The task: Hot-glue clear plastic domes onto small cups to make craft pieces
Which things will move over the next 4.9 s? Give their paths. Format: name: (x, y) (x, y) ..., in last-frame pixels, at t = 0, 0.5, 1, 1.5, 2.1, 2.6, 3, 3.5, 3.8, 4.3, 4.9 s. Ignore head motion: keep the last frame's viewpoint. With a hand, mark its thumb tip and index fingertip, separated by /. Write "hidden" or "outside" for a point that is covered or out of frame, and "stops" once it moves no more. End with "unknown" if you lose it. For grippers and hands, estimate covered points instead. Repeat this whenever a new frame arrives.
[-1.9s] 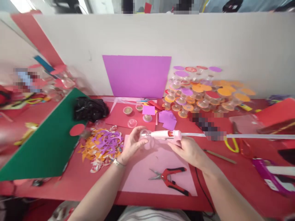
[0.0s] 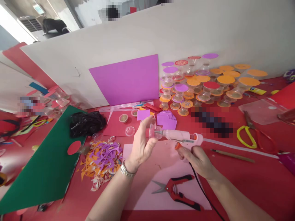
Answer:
pink hot glue gun: (181, 136) (180, 148) (177, 138) (179, 136) (194, 132) (189, 132) (187, 132) (189, 132) (190, 131) (188, 130) (186, 132)
clear plastic dome: (155, 131) (152, 135) (152, 135) (154, 132) (138, 124) (142, 126) (144, 126) (148, 126) (122, 119) (140, 132) (146, 135)
left hand: (155, 137)/(154, 118) (148, 126)/(157, 129) (153, 139)/(154, 125) (156, 133)/(156, 124) (144, 124)/(137, 117) (147, 128)/(144, 118) (151, 129)/(147, 119) (153, 131)/(148, 119) (113, 119)/(131, 115) (142, 136)/(143, 126) (145, 137)/(147, 126)
right hand: (179, 147)/(182, 158) (176, 154)/(172, 147) (177, 149)/(183, 159) (176, 146)/(182, 159) (189, 141)/(190, 155) (185, 142)/(188, 155) (184, 142)/(186, 155) (185, 142)/(188, 154) (185, 141)/(189, 153) (184, 139)/(190, 152) (181, 142)/(188, 155)

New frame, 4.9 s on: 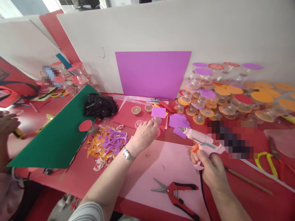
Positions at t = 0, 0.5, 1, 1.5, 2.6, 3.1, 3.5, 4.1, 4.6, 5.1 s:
pink hot glue gun: (203, 140) (211, 146) (203, 148) (199, 145) (199, 143) (199, 143) (202, 142) (204, 141) (203, 142) (201, 140)
left hand: (154, 133)/(159, 123) (168, 142)/(175, 121) (173, 143)/(176, 145) (174, 146)/(175, 147) (174, 145)/(174, 146) (175, 146)/(175, 146) (156, 131)/(158, 123) (169, 137)/(167, 136) (160, 129)/(162, 133) (154, 131)/(156, 124)
right hand: (196, 148)/(199, 163) (201, 153)/(196, 161) (194, 157)/(184, 153) (193, 156)/(183, 151) (192, 154)/(186, 150) (192, 154)/(187, 152) (196, 152)/(189, 151) stops

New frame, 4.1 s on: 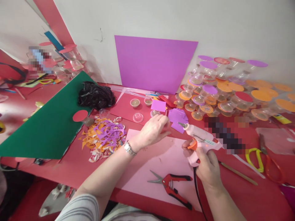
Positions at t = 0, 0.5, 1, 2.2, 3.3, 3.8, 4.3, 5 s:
pink hot glue gun: (202, 136) (201, 136) (199, 134) (198, 138) (191, 137) (190, 138) (186, 137) (187, 136)
left hand: (167, 131)/(166, 129) (159, 123)/(161, 127) (152, 125)/(155, 117) (116, 122)/(119, 122) (123, 138)/(122, 139) (123, 138)/(121, 139) (118, 135)/(118, 137) (120, 139)/(119, 141)
right hand: (194, 146)/(188, 145) (194, 146)/(187, 145) (193, 145)/(187, 144) (190, 147)/(187, 147) (186, 148)/(183, 146) (185, 148)/(180, 148) stops

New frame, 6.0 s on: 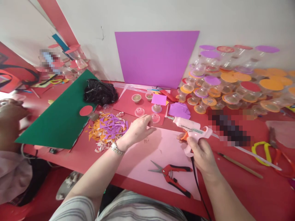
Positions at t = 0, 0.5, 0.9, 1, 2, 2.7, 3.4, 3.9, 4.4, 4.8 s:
pink hot glue gun: (191, 126) (194, 126) (194, 126) (194, 127) (195, 128) (194, 128) (180, 141) stops
clear plastic dome: (106, 109) (106, 109) (106, 109) (106, 109) (107, 108) (155, 135) (158, 137) stops
left hand: (152, 128)/(149, 128) (143, 130)/(146, 131) (151, 127)/(152, 124) (153, 130)/(153, 127) (109, 107)/(109, 106) (155, 141)/(159, 131) (157, 143)/(158, 135) stops
right hand: (187, 136)/(182, 137) (189, 135)/(185, 137) (188, 136)/(184, 138) (189, 136)/(185, 138) (189, 138)/(186, 139) (187, 139)/(188, 145) (176, 149)/(182, 149) (175, 149)/(184, 149) (177, 150)/(183, 147) (178, 150)/(182, 146)

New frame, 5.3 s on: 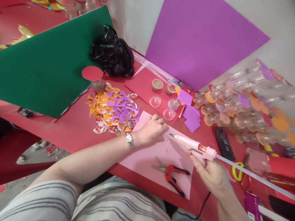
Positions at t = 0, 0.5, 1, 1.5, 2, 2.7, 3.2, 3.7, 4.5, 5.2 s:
pink hot glue gun: (193, 146) (192, 146) (192, 146) (191, 144) (191, 143) (190, 141) (190, 140) (188, 140) (186, 139) (184, 138)
right hand: (191, 155)/(189, 152) (190, 155)/(188, 151) (190, 154)/(188, 154) (191, 154)/(192, 161) (193, 152)/(194, 157) (192, 151)/(194, 155) (192, 150)/(192, 149) (190, 149)/(192, 151) (188, 147)/(192, 151) (184, 148)/(184, 145)

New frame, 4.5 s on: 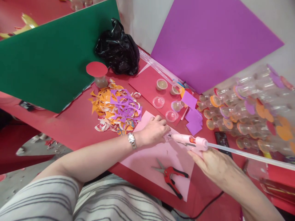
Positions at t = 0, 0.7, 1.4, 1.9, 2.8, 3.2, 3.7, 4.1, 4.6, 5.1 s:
pink hot glue gun: (188, 141) (186, 140) (187, 140) (202, 140) (189, 145) (192, 145) (187, 153) (190, 143) (187, 154) (187, 144)
clear plastic dome: (168, 137) (168, 137) (168, 136) (174, 125) (175, 132) (177, 134) (170, 133) (173, 132) (171, 132) (180, 132)
left hand: (164, 140)/(166, 134) (164, 141)/(167, 134) (165, 141)/(167, 134) (182, 134)/(181, 119) (180, 135)/(172, 130) (184, 142)/(185, 119) (176, 122)/(170, 133) (177, 130)/(175, 128) (179, 121)/(176, 129) (179, 137)/(181, 122)
right hand: (190, 150)/(192, 154) (186, 151)/(185, 148) (185, 149)/(188, 153) (196, 151)/(194, 157) (188, 154)/(180, 157) (192, 152)/(182, 156) (185, 159)/(181, 155) (193, 151)/(182, 162) (185, 159)/(184, 155) (189, 153)/(178, 162)

